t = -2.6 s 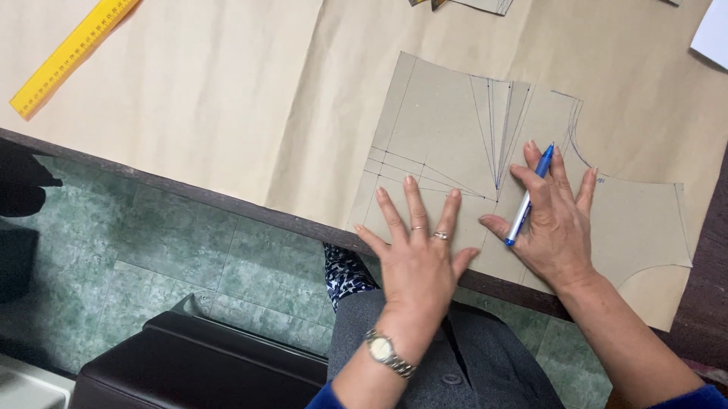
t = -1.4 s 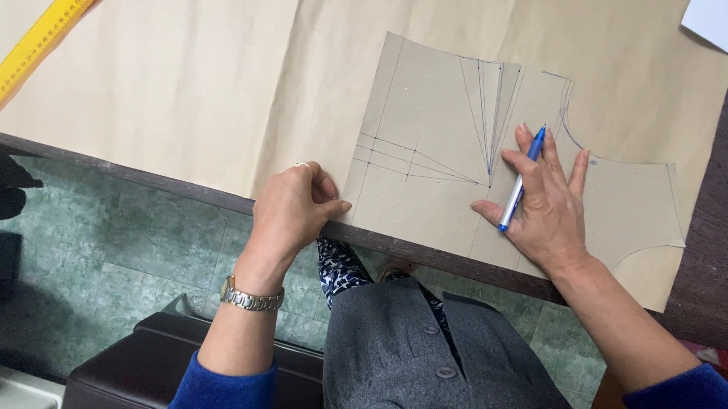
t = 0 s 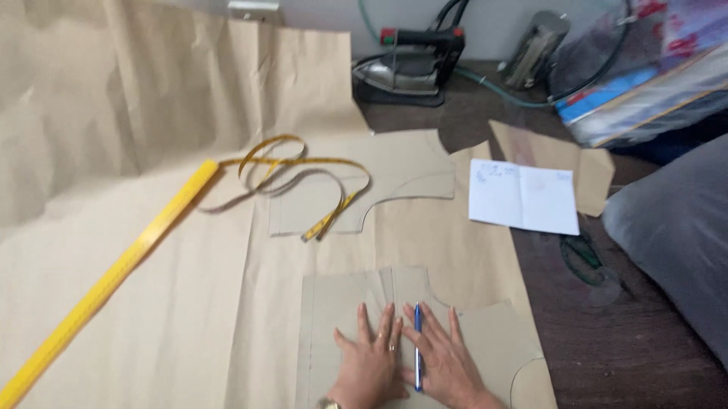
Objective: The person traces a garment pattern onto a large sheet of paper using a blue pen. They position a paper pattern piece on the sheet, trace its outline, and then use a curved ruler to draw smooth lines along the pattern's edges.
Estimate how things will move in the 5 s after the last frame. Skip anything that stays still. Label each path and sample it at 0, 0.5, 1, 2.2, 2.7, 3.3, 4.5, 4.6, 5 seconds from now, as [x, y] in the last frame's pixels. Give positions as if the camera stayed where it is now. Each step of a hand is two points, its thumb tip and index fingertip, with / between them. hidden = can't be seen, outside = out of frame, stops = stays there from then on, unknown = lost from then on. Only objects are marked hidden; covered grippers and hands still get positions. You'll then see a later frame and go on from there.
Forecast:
blue ballpoint pen: [417, 348] [417, 343] [430, 334] [422, 325] [425, 328] [417, 342] [414, 343] stops
dark wooden bar weight: hidden hidden hidden hidden [262, 101] [297, 106] [345, 123] [352, 125] [336, 345]
large brown paper sheet: [193, 216] [193, 216] [193, 216] [205, 184] [181, 231] [253, 254] stops
left hand: [411, 398]/[401, 319] [396, 346]/[401, 320] [406, 354]/[409, 325] [162, 26]/[167, 35] [221, 272]/[208, 242] [271, 104]/[273, 104] unknown
right hand: [392, 375]/[397, 321] [392, 368]/[397, 319] [419, 360]/[410, 323] [406, 351]/[399, 324] [410, 354]/[402, 327] [391, 372]/[395, 335] stops

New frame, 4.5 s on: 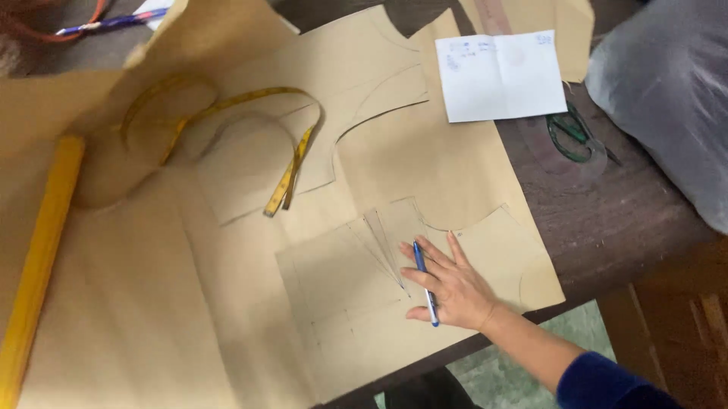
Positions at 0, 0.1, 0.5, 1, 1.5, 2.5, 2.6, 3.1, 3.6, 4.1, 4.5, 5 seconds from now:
blue ballpoint pen: [425, 283] [425, 285] [426, 286] [425, 282] [424, 280] [473, 273] [472, 274] [470, 274] [470, 273] [477, 273] [503, 269] [503, 270]
dark wooden bar weight: [274, 32] [291, 36] [349, 320] [353, 319] [351, 322] [351, 322] [351, 322] [351, 318] [389, 316] [390, 314] [389, 315] [404, 311]
right hand: [405, 318]/[398, 272] [405, 320]/[398, 273] [408, 319]/[410, 274] [407, 318]/[405, 273] [426, 291]/[406, 272] [450, 307]/[455, 261] [449, 306]/[454, 261] [449, 306]/[451, 264] [449, 307]/[455, 266] [453, 305]/[460, 265] [479, 299]/[482, 255] [479, 300]/[483, 255]

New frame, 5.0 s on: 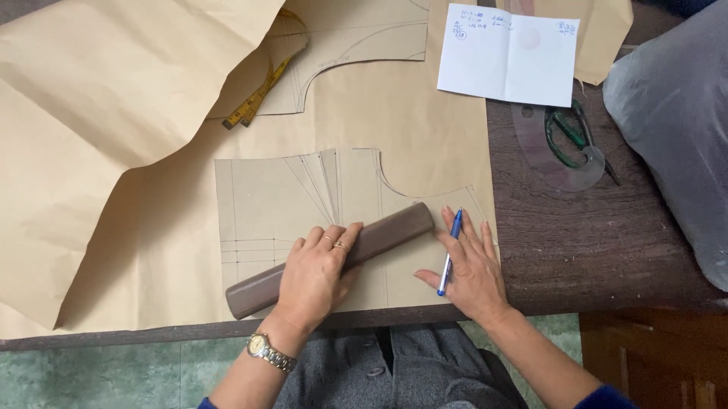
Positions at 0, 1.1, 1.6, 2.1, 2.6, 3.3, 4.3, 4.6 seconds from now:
blue ballpoint pen: [449, 252] [460, 248] [460, 249] [460, 248] [459, 249] [462, 253] [464, 248] [470, 248]
dark wooden bar weight: [331, 260] [343, 262] stops
left hand: [353, 271]/[357, 225] [362, 279]/[370, 234] [383, 262]/[378, 237] [311, 233]/[313, 215] [338, 234]/[318, 191] [335, 233]/[308, 180] [333, 230]/[321, 174] [335, 227]/[321, 174]
right hand: [415, 276]/[433, 232] [419, 285]/[444, 221] [420, 285]/[441, 223] [421, 285]/[441, 224] [423, 289]/[441, 226] [431, 290]/[441, 227] [444, 249]/[434, 218] [452, 247]/[442, 222]

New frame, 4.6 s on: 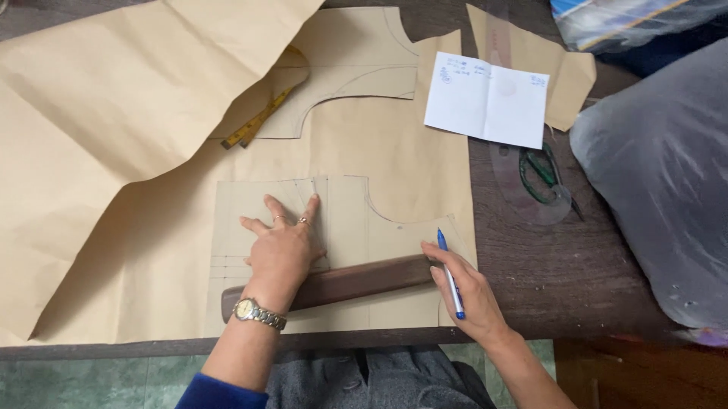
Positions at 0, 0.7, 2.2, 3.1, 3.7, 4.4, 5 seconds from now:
blue ballpoint pen: [450, 274] [460, 274] [332, 208] [339, 201] [306, 149] [265, 156] [259, 160]
left hand: [323, 248]/[314, 197] [322, 254]/[313, 200] [327, 253]/[304, 201] [326, 252]/[307, 192] [328, 251]/[294, 197] [326, 239]/[274, 189] [328, 245]/[278, 190]
right hand: [434, 273]/[425, 248] [450, 267]/[431, 252] [322, 215]/[308, 201] [326, 200]/[309, 196] [283, 153]/[274, 155] [247, 167]/[243, 163] [243, 170]/[237, 166]

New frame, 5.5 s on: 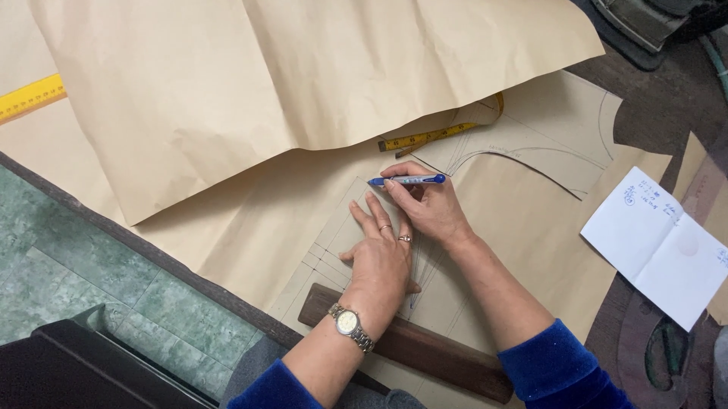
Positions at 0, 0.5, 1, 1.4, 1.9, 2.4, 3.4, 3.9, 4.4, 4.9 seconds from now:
blue ballpoint pen: [407, 180] [407, 179] [407, 179] [426, 187] [452, 202] [469, 212] [499, 225] [510, 228] [500, 226] [501, 226]
left hand: [416, 293]/[401, 216] [416, 292]/[406, 221] [418, 294]/[407, 221] [419, 292]/[406, 215] [422, 288]/[417, 218] [394, 273]/[417, 225] [414, 271]/[435, 233] [423, 266]/[449, 241] [427, 261]/[456, 240] [428, 262]/[457, 239]
right hand: [385, 182]/[380, 175] [385, 183]/[381, 175] [386, 182]/[381, 174] [406, 189]/[402, 186] [431, 204]/[425, 205] [446, 213]/[442, 214] [475, 224]/[471, 224] [484, 229]/[481, 227] [475, 226]/[474, 224] [474, 226]/[472, 224]

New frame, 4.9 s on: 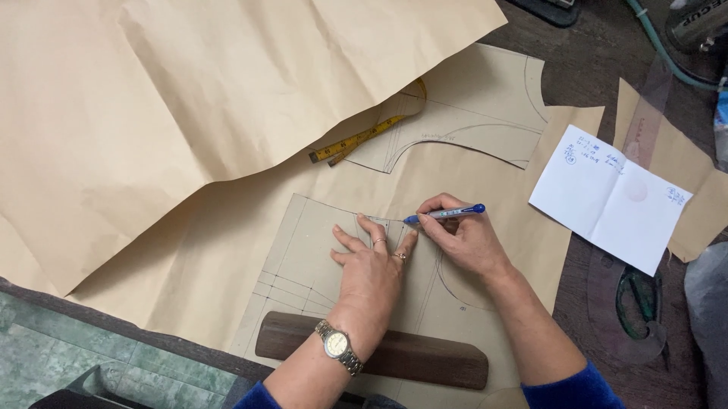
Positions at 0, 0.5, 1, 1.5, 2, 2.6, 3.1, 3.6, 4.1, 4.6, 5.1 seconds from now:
blue ballpoint pen: [445, 214] [465, 218] [478, 211] [462, 221] [449, 216] [476, 229] [494, 238] [506, 249] [496, 261] [494, 262] [498, 257]
left hand: [384, 263]/[410, 234] [384, 264]/[410, 233] [388, 275]/[413, 234] [392, 283]/[409, 240] [406, 284]/[425, 243] [408, 280]/[432, 244] [410, 281]/[437, 244] [408, 280]/[439, 245] [411, 277]/[439, 245] stops
right hand: [419, 219]/[417, 217] [437, 224]/[435, 223] [454, 211]/[452, 209] [438, 223]/[435, 221] [427, 219]/[423, 218] [453, 228]/[449, 229] [469, 235]/[465, 238] [478, 244]/[477, 241] [471, 254]/[468, 252] [470, 255]/[467, 254] [475, 249]/[471, 247]

